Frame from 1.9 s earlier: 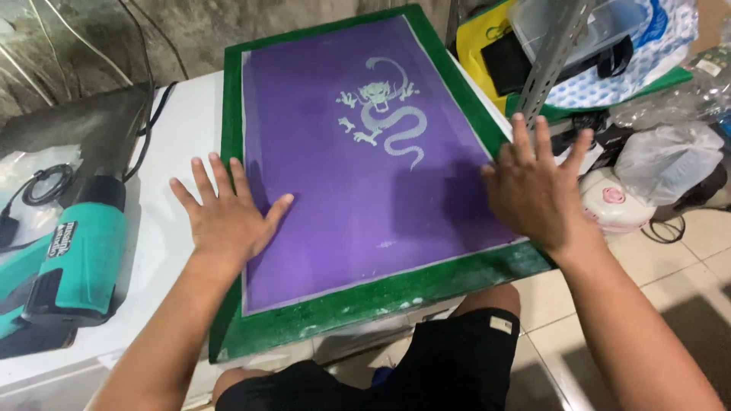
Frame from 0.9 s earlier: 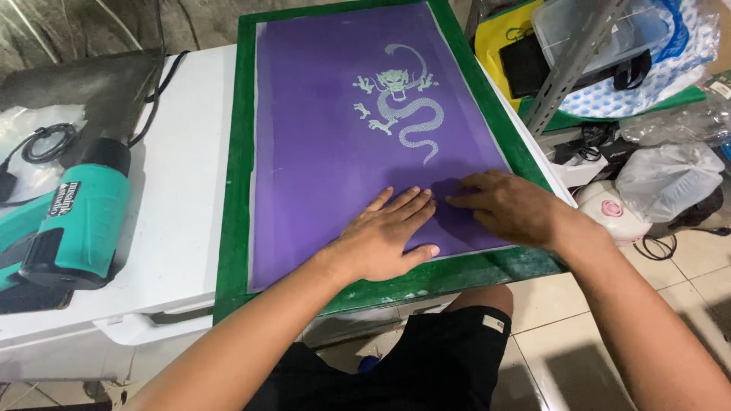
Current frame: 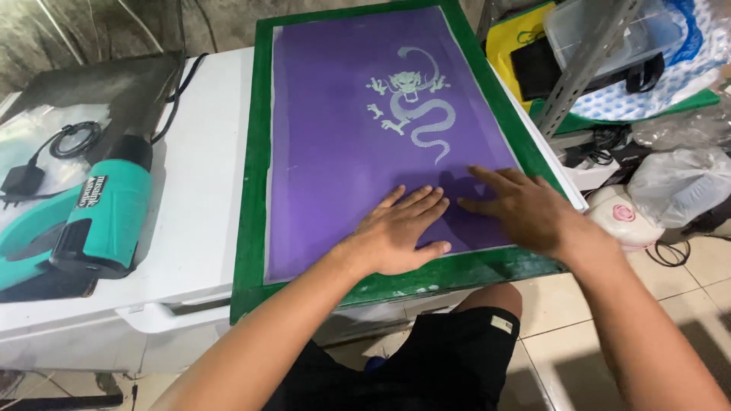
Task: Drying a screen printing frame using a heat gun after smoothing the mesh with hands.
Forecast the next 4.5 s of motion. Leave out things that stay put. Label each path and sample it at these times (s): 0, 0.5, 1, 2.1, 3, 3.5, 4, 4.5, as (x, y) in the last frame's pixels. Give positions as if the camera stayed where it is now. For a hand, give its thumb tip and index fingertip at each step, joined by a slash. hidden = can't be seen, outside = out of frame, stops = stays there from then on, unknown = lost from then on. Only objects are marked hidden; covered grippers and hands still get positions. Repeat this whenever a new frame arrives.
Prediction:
right hand: (510, 211)/(462, 210) (502, 212)/(455, 208) (500, 213)/(455, 205) (483, 225)/(453, 209) (472, 215)/(450, 206) (454, 213)/(443, 202) (472, 221)/(459, 207) (468, 217)/(456, 203)

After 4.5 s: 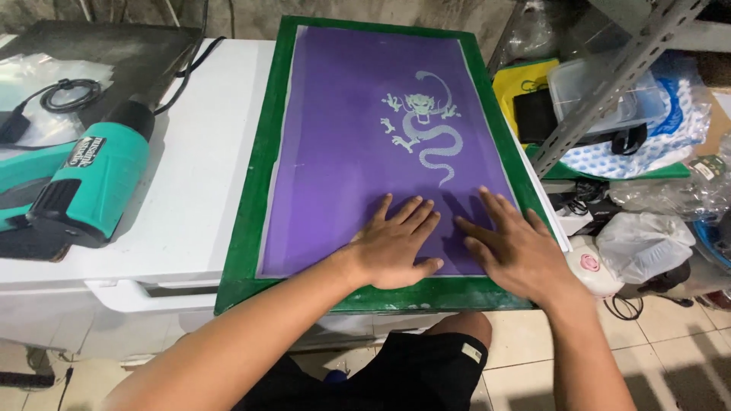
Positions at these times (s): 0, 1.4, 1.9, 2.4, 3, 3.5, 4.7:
left hand: (438, 261)/(436, 218) (439, 267)/(436, 218) (443, 267)/(437, 213) (438, 264)/(435, 217) (360, 260)/(359, 214) (337, 304)/(328, 244) (409, 208)/(394, 179)
right hand: (466, 242)/(454, 227) (465, 240)/(451, 224) (472, 247)/(455, 226) (473, 255)/(450, 244) (495, 225)/(489, 199) (412, 279)/(402, 243) (443, 263)/(443, 231)

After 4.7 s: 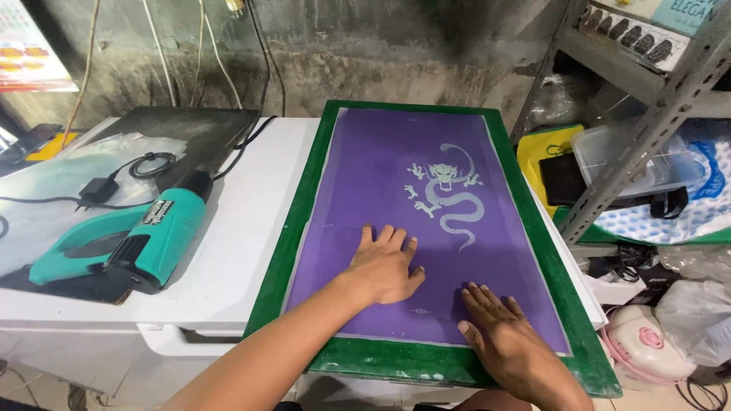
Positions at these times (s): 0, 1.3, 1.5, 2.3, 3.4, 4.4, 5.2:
left hand: (425, 267)/(413, 239) (341, 242)/(331, 217) (340, 246)/(332, 223) (348, 255)/(335, 229) (350, 258)/(330, 224) (349, 261)/(333, 220) (351, 260)/(327, 214)
right hand: (462, 325)/(462, 291) (467, 327)/(472, 292) (468, 325)/(471, 290) (476, 310)/(483, 277) (474, 314)/(479, 283) stops

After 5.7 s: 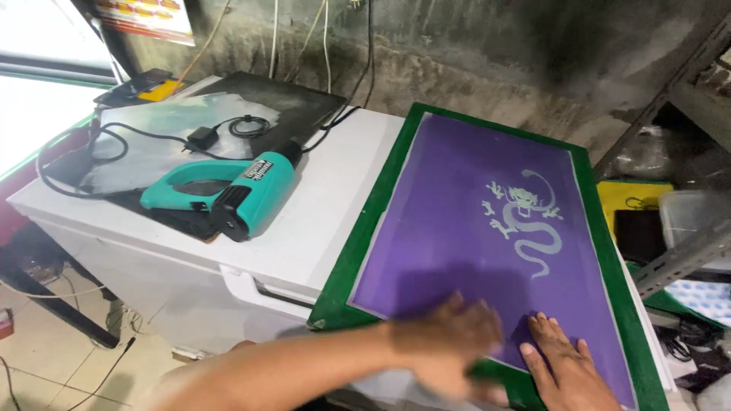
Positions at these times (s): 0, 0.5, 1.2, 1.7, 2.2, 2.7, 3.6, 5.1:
left hand: (504, 399)/(501, 339) (487, 226)/(489, 229) (418, 186)/(480, 217) (471, 373)/(466, 311) (456, 390)/(462, 310) (445, 390)/(449, 302) (418, 370)/(432, 302) outside/(510, 355)
right hand: (526, 348)/(530, 317) (526, 348)/(526, 317) (516, 342)/(532, 294) (493, 364)/(510, 308) (504, 360)/(523, 297) (527, 358)/(560, 301) outside/(542, 329) outside/(615, 394)

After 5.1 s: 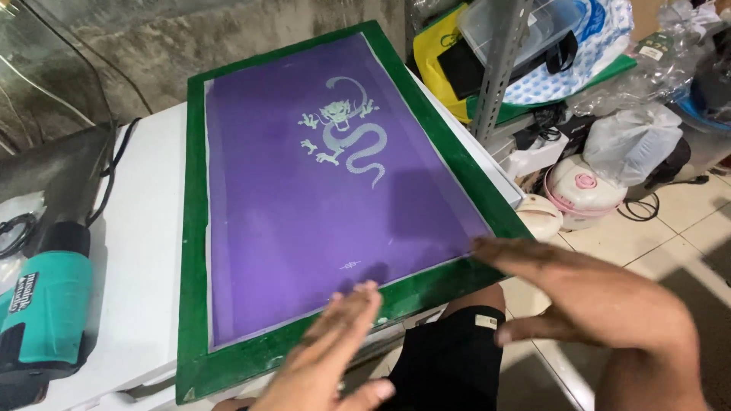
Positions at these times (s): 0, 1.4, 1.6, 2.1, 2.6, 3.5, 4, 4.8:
left hand: (396, 385)/(375, 287) (348, 286)/(348, 236) (360, 258)/(361, 217) (326, 206)/(317, 179) (229, 222)/(178, 208) (267, 214)/(230, 195) (331, 216)/(306, 177) (263, 191)/(240, 178)
right hand: (502, 345)/(471, 250) (396, 261)/(381, 258) (384, 249)/(371, 247) (421, 216)/(401, 195) (467, 210)/(488, 195) (442, 229)/(454, 197) (421, 299)/(414, 249) (438, 320)/(422, 252)

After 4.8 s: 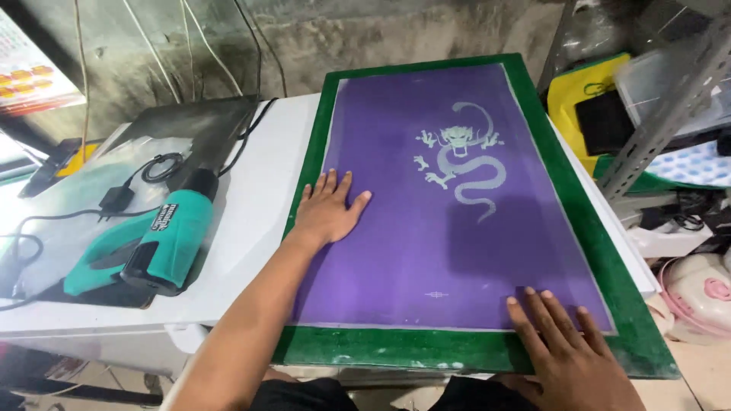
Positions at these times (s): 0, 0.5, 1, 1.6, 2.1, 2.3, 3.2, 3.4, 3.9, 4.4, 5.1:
left hand: (367, 191)/(348, 172) (405, 206)/(388, 176) (405, 311)/(414, 263) (392, 371)/(391, 290) (392, 359)/(392, 279) (392, 351)/(391, 275) (391, 318)/(393, 256) (394, 313)/(396, 249) (400, 288)/(392, 236) (420, 276)/(415, 243) (384, 235)/(391, 213)
right hand: (502, 382)/(509, 304) (508, 376)/(513, 303) (515, 351)/(507, 292) (524, 351)/(525, 306) (524, 337)/(520, 295) (525, 349)/(513, 290) (500, 285)/(495, 244) (506, 282)/(499, 244) (489, 245)/(483, 229) (471, 248)/(459, 231) (461, 241)/(441, 226)

